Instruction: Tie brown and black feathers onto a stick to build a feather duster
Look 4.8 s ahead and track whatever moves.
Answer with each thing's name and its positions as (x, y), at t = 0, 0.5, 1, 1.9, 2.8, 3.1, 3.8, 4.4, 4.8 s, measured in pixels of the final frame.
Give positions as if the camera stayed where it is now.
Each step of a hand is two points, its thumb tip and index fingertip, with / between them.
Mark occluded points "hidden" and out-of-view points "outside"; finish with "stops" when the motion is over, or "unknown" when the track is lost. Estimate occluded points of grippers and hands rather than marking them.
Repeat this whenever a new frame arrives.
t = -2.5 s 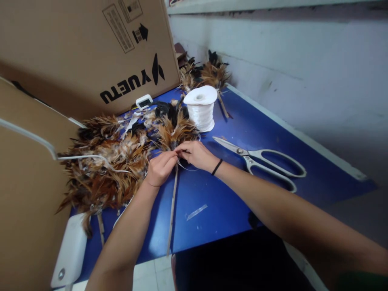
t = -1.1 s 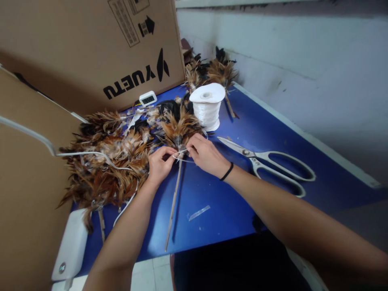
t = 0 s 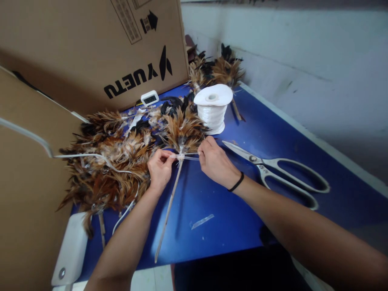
feather duster on a wooden stick: (182, 141) (180, 142) (180, 138) (174, 145) (179, 150) (178, 152) (177, 150) (179, 150) (182, 152)
white ribbon strand: (192, 156) (190, 155) (184, 157) (189, 170) (190, 175) (189, 173) (184, 178) (193, 173) (197, 169)
small dark feather tuft with white base: hidden hidden hidden hidden (209, 118) (219, 117) (197, 178) (213, 173) (217, 162)
left hand: (174, 155)/(170, 158) (176, 152)/(168, 155) (181, 156)/(172, 150) (177, 171)/(169, 162) (181, 176)/(174, 166) (181, 173)/(175, 166) (174, 174)/(173, 163) (178, 170)/(177, 166) (182, 174)/(179, 165)
right hand: (202, 152)/(199, 154) (200, 152)/(196, 154) (193, 155)/(190, 153) (190, 135)/(190, 126) (200, 120)/(200, 121) (234, 126)/(222, 124) (192, 179)/(193, 184) (209, 177)/(210, 180) (210, 167)/(212, 170)

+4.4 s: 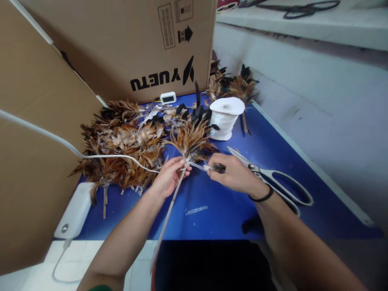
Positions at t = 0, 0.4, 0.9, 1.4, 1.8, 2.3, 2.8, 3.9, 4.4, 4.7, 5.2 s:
feather duster on a wooden stick: (189, 145) (191, 147) (195, 147) (192, 145) (194, 141) (191, 148) (192, 149) (187, 130) (158, 123) (151, 120) (151, 124)
white ribbon strand: (198, 166) (202, 163) (204, 178) (202, 177) (204, 178) (199, 174) (196, 170) (204, 149) (185, 156) (172, 152) (175, 153)
small dark feather tuft with white base: (216, 168) (221, 161) (196, 162) hidden hidden hidden hidden hidden hidden hidden hidden
left hand: (185, 161)/(184, 158) (188, 165)/(186, 158) (189, 166)/(187, 166) (188, 167)/(188, 167) (192, 169)/(189, 167) (191, 170)/(188, 165) (190, 170)/(191, 169) (182, 156)/(183, 155) (161, 151)/(162, 154) (157, 151)/(159, 155) (156, 150)/(158, 153)
right hand: (211, 171)/(212, 173) (214, 164)/(215, 166) (202, 164)/(193, 168) (188, 164)/(188, 169) (191, 162)/(189, 169) (201, 165)/(201, 165) (200, 172)/(196, 177) (220, 153)/(217, 157) (212, 161)/(208, 155) (172, 188)/(166, 188) (156, 187)/(156, 185)

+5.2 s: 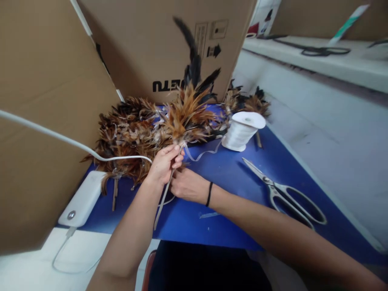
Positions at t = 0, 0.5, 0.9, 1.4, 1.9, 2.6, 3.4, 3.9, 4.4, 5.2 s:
feather duster on a wooden stick: (183, 121) (183, 124) (189, 126) (204, 136) (209, 136) (209, 136) (207, 138) (203, 137) (206, 144) (212, 140)
white ribbon strand: (202, 154) (205, 151) (192, 154) (201, 165) (203, 167) (203, 166) (205, 164) (204, 166) hidden hidden
brown feather tuft: (181, 169) (182, 170) (201, 172) (205, 147) (204, 149) (203, 147) (210, 146) (208, 151) (203, 166) (208, 155)
left hand: (183, 147)/(183, 151) (183, 148)/(183, 148) (188, 150)/(187, 156) (199, 158)/(198, 162) (202, 159)/(202, 167) (205, 161)/(201, 171) (202, 158)/(200, 165) (202, 158)/(199, 167) (200, 167)/(200, 174) (195, 167)/(200, 172)
right hand: (171, 185)/(170, 184) (171, 189)/(171, 189) (212, 161)/(212, 159) (210, 156)/(202, 155) (205, 157)/(199, 159) (211, 150)/(204, 146) (222, 157)/(217, 156) (226, 156)/(225, 154) (218, 167)/(213, 167) (213, 170)/(211, 171)

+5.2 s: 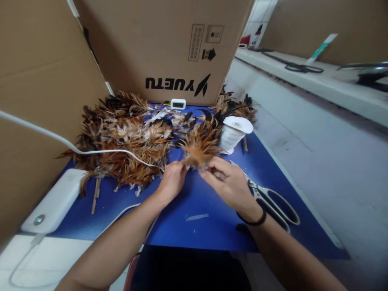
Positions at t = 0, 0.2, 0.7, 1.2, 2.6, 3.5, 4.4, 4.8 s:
feather duster on a wooden stick: (202, 141) (199, 144) (187, 133) (192, 133) (199, 137) (200, 140) (176, 113) (171, 122)
white ribbon strand: hidden hidden (211, 150) hidden hidden hidden (191, 153) (195, 154)
brown feather tuft: (198, 157) (224, 151) (201, 162) (197, 148) (200, 149) (200, 150) hidden hidden
left hand: (184, 168)/(189, 174) (187, 167)/(189, 171) (184, 154)/(182, 164) (188, 155)/(187, 161) (191, 156)/(192, 171) (193, 155)/(191, 168) (173, 132)/(176, 141) (170, 138)/(173, 145)
right hand: (201, 172)/(200, 173) (206, 159)/(208, 161) (197, 175)/(200, 180) (196, 159)/(191, 160) (196, 154)/(195, 166) (196, 154)/(196, 168) (207, 157)/(202, 154) (203, 177)/(199, 178)

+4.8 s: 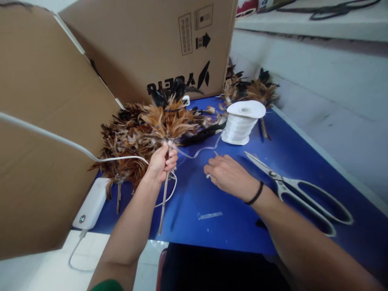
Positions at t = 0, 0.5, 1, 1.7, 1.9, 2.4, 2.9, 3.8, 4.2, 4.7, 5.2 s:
feather duster on a wooden stick: (169, 125) (187, 132) (199, 138) (203, 139) (204, 139) (202, 141) (168, 126) (162, 126) (186, 131) (197, 135) (199, 137)
white ribbon strand: (198, 152) (195, 160) (197, 165) (200, 167) (201, 168) (203, 164) (196, 146) (193, 145) (193, 160) (198, 164) (200, 166)
small dark feather tuft with white base: (209, 175) (209, 159) (207, 160) (210, 161) (210, 160) hidden hidden hidden hidden hidden hidden
brown feather tuft: hidden hidden hidden hidden hidden hidden hidden (187, 168) (213, 147) (211, 150) (210, 151)
left hand: (170, 140)/(174, 147) (184, 148)/(189, 155) (194, 153)/(197, 163) (199, 157)/(199, 167) (200, 157)/(200, 168) (199, 156)/(196, 168) (171, 141)/(173, 153) (167, 140)/(170, 150) (183, 149)/(185, 162) (192, 153)/(199, 165) (197, 156)/(198, 167)
right hand: (212, 174)/(208, 176) (207, 158)/(200, 159) (206, 159)/(198, 160) (206, 161)/(202, 161) (206, 160)/(203, 160) (204, 159)/(204, 155) (193, 183)/(190, 187) (188, 175)/(192, 178) (200, 150)/(203, 155) (200, 153)/(201, 156) (202, 158)/(201, 156)

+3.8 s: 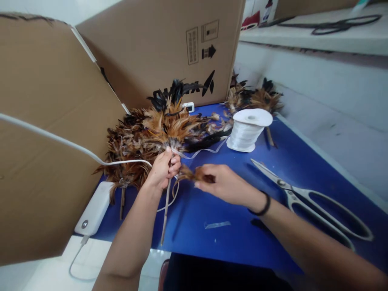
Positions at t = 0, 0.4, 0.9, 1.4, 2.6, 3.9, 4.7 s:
feather duster on a wooden stick: (170, 131) (194, 137) (205, 141) (206, 143) (206, 145) (204, 145) (199, 141)
white ribbon strand: (201, 151) (200, 166) (206, 171) (208, 172) (208, 172) hidden (204, 162)
brown feather tuft: (194, 175) (221, 154) (220, 157) (217, 157) (215, 159) (210, 155) hidden
left hand: (175, 146)/(177, 155) (191, 154)/(192, 168) (200, 159)/(206, 171) (205, 162)/(205, 173) (205, 164)/(201, 173) (205, 162)/(205, 174) (198, 157)/(198, 166)
right hand: (196, 181)/(199, 185) (209, 157)/(210, 161) (208, 159)/(209, 163) (210, 165)/(208, 163) (210, 168)/(208, 165) (204, 165)/(209, 171) (208, 164)/(208, 164)

